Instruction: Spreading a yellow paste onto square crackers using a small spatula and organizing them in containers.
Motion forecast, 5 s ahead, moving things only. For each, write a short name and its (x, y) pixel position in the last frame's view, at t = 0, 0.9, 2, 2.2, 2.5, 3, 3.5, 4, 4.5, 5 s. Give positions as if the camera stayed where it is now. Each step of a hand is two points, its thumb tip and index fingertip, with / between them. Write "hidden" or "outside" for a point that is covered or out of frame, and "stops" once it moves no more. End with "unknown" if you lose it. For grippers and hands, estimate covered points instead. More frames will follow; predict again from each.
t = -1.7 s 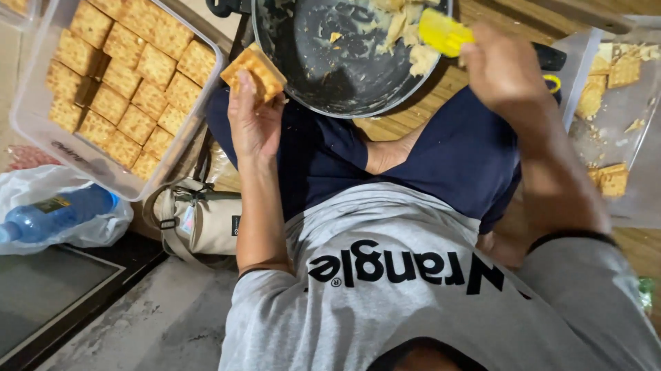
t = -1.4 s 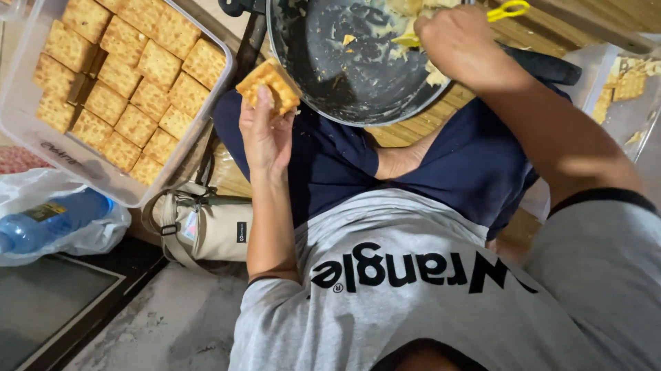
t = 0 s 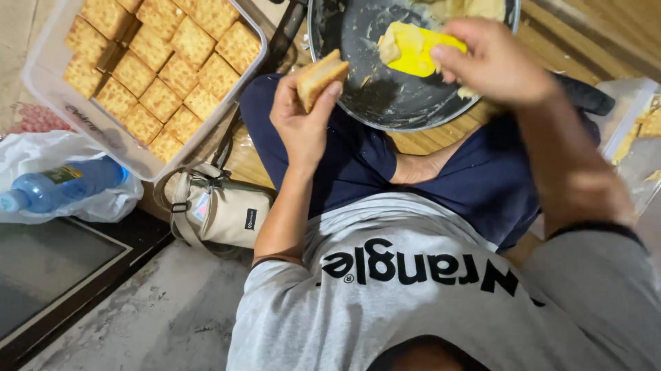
yellow spatula: (423, 50) (417, 105) (432, 92) (434, 89) (438, 85) (429, 90) (424, 92) (445, 73) (456, 118) (458, 92)
square cracker sandwich: (321, 79) (359, 84) (381, 102) (385, 106) (388, 106) (380, 106) (378, 105) (388, 118) (368, 109) (365, 106)
left hand: (336, 89)/(315, 69) (372, 86)/(353, 71) (394, 99)/(384, 86) (396, 103)/(386, 91) (398, 104)/(386, 94) (397, 101)/(381, 85) (397, 102)/(383, 89) (401, 127)/(382, 107) (368, 108)/(357, 91) (359, 103)/(358, 95)
right hand: (439, 57)/(436, 57) (441, 114)/(424, 95) (440, 100)/(444, 102) (444, 99)/(449, 101) (452, 94)/(452, 102) (441, 100)/(443, 108) (436, 101)/(437, 112) (455, 85)/(466, 91) (471, 123)/(478, 129) (474, 124)/(471, 91)

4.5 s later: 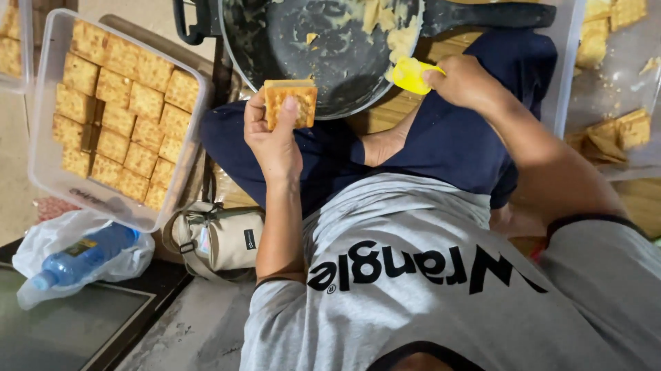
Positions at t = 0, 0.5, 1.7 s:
yellow spatula: (416, 76) (394, 53) (326, 97)
square cracker sandwich: (290, 104) (292, 101) (297, 88)
left hand: (288, 103)/(273, 90) (282, 100)/(282, 93) (310, 105)/(289, 83)
right hand: (431, 77)/(444, 80) (422, 78)/(405, 47) (340, 103)/(361, 97)

